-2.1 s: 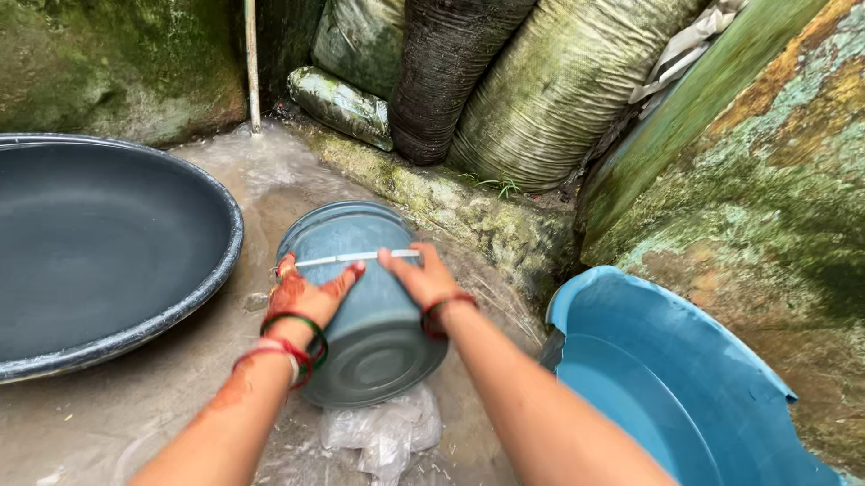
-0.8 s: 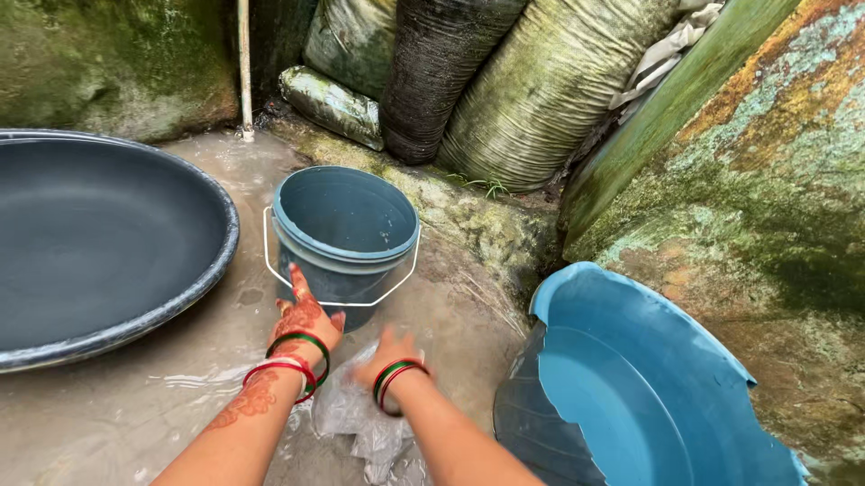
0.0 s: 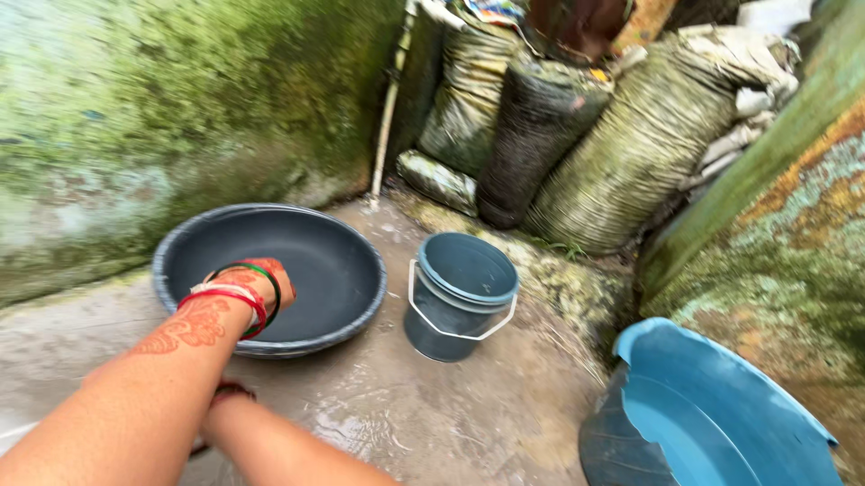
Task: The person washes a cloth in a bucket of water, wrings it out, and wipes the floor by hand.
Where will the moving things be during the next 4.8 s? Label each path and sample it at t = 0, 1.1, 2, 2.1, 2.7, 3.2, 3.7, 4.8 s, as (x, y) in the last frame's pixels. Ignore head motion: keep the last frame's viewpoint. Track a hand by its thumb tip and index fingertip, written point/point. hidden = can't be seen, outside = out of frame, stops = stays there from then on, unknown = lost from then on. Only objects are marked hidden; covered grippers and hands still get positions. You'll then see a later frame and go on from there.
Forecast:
blue tap handle: hidden outside outside outside outside (443, 2) (446, 11) (446, 12)
left hand: (283, 286)/(267, 292) (409, 276)/(402, 244) (399, 61)/(392, 54) (398, 52)/(392, 45) (415, 32)/(419, 29) (437, 69)/(435, 49) (458, 79)/(458, 50) (459, 100)/(459, 83)
right hand: (150, 397)/(151, 356) (418, 283)/(451, 241) (418, 55)/(417, 61) (414, 38)/(413, 43) (438, 9)/(456, 14) (433, 10)/(456, 18) (454, 13)/(458, 17) (450, 27)/(452, 9)

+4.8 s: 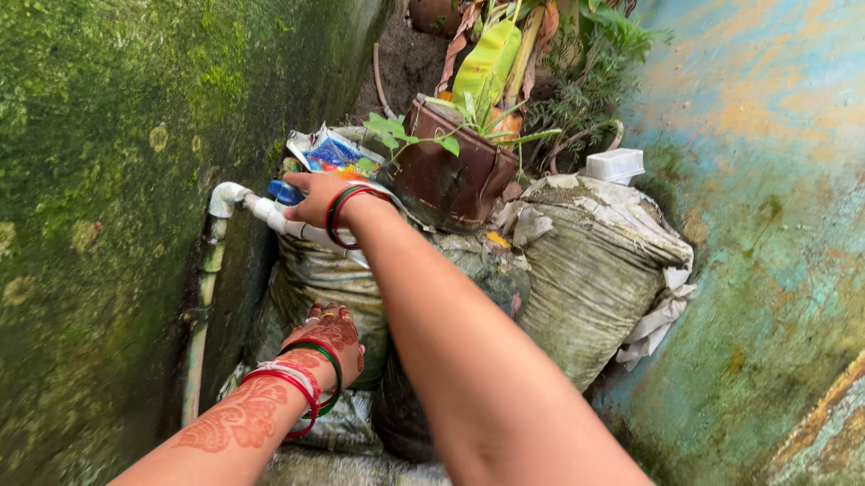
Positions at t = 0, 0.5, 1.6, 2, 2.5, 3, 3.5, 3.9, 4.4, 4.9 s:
left hand: (357, 349)/(340, 309) (408, 444)/(402, 427) outside outside outside outside outside outside outside outside
right hand: (299, 219)/(291, 184) (426, 374)/(429, 337) outside outside outside outside outside outside outside outside

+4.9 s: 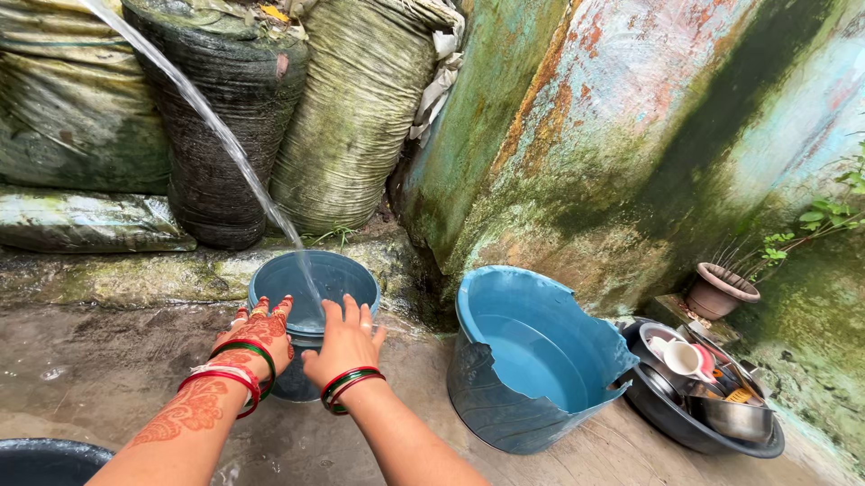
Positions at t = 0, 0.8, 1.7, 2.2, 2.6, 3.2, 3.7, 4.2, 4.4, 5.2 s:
small blue bucket with white handle: (314, 317) (316, 320) (321, 337) (327, 355) stops
left hand: (288, 341)/(286, 296) (299, 356)/(302, 316) (299, 345)/(301, 310) (301, 345)/(307, 307) (313, 332)/(310, 302) (314, 331)/(312, 299) (317, 329)/(314, 297) (316, 330)/(314, 299) (315, 329)/(313, 297) (310, 337)/(308, 305)
right hand: (307, 358)/(329, 301) (314, 370)/(313, 352) (344, 370)/(353, 356) (349, 350)/(371, 346) (337, 327)/(368, 306) (341, 326)/(373, 300) (344, 326)/(373, 304) (349, 326)/(373, 306) (348, 328)/(373, 307) (331, 381)/(333, 364)

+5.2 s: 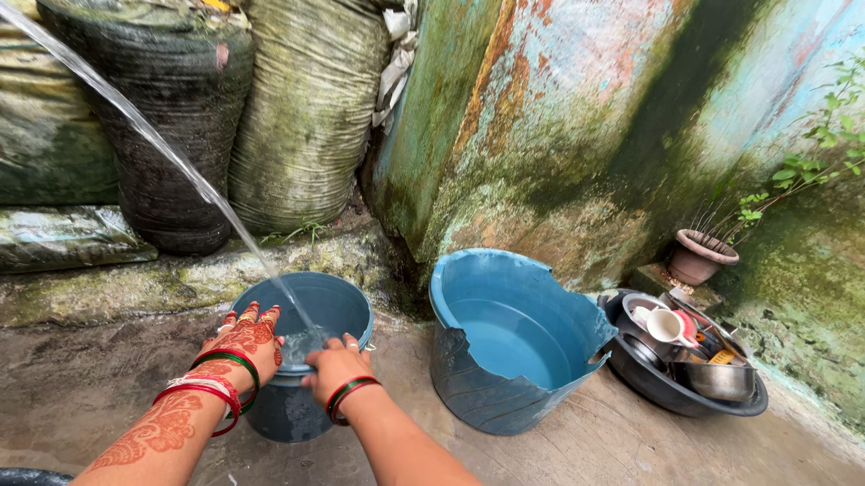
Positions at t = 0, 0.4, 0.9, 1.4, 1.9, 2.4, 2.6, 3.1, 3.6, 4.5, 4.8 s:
small blue bucket with white handle: (297, 351) (294, 335) stops
left hand: (277, 340)/(274, 307) (274, 359)/(273, 328) (275, 347)/(271, 314) (278, 346)/(278, 311) (283, 341)/(283, 308) (286, 344)/(285, 309) (287, 342)/(285, 308) (284, 342)/(283, 308) (280, 346)/(283, 307) (289, 343)/(290, 305) (289, 342)/(287, 307)
right hand: (303, 383)/(305, 365) (302, 363)/(306, 351) (303, 372)/(304, 340) (312, 367)/(328, 313) stops

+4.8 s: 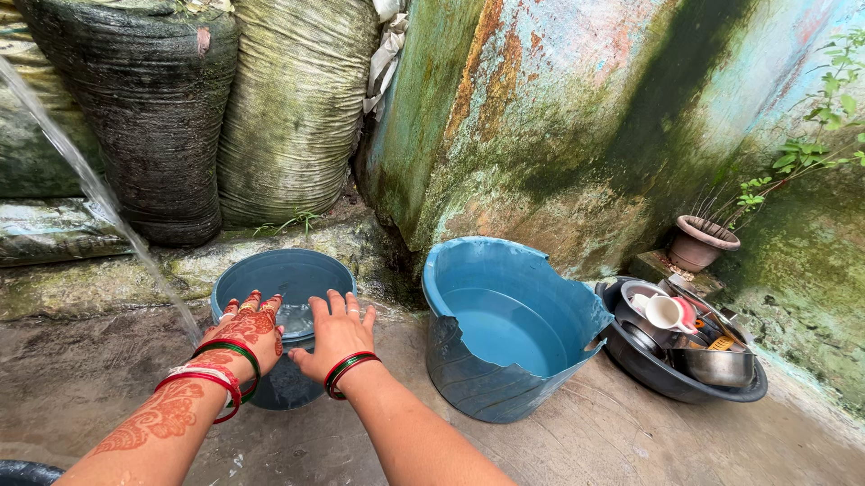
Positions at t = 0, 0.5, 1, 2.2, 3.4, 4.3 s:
small blue bucket with white handle: (285, 324) (285, 324) (239, 319) (198, 316) stops
left hand: (277, 331)/(275, 296) (254, 338)/(254, 303) (203, 348)/(192, 313) (172, 376)/(158, 320) (173, 377)/(167, 320) unknown
right hand: (295, 357)/(316, 298) (281, 370)/(284, 319) (230, 366)/(219, 346) (207, 363)/(203, 329) (206, 378)/(200, 324) (210, 379)/(200, 324)

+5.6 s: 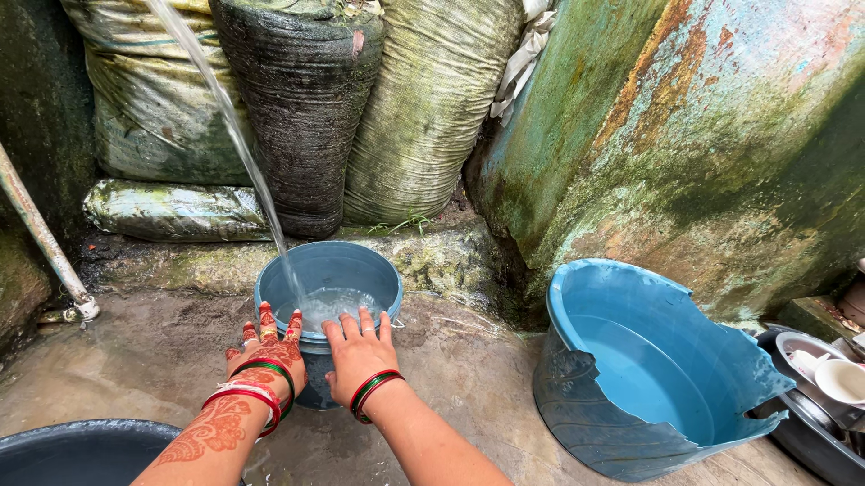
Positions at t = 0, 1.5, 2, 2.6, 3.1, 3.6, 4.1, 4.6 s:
left hand: (297, 366)/(297, 310) (306, 361)/(297, 309) (322, 357)/(295, 310) (321, 355)/(294, 310) (318, 350)/(296, 310) (324, 346)/(293, 308) (351, 341)/(348, 289) (396, 343)/(383, 295)
right hand: (333, 377)/(328, 322) (331, 377)/(329, 325) (331, 377)/(329, 325) (330, 365)/(332, 325) (329, 345)/(330, 334) (331, 352)/(328, 332) (351, 341)/(356, 299) (400, 363)/(405, 312)

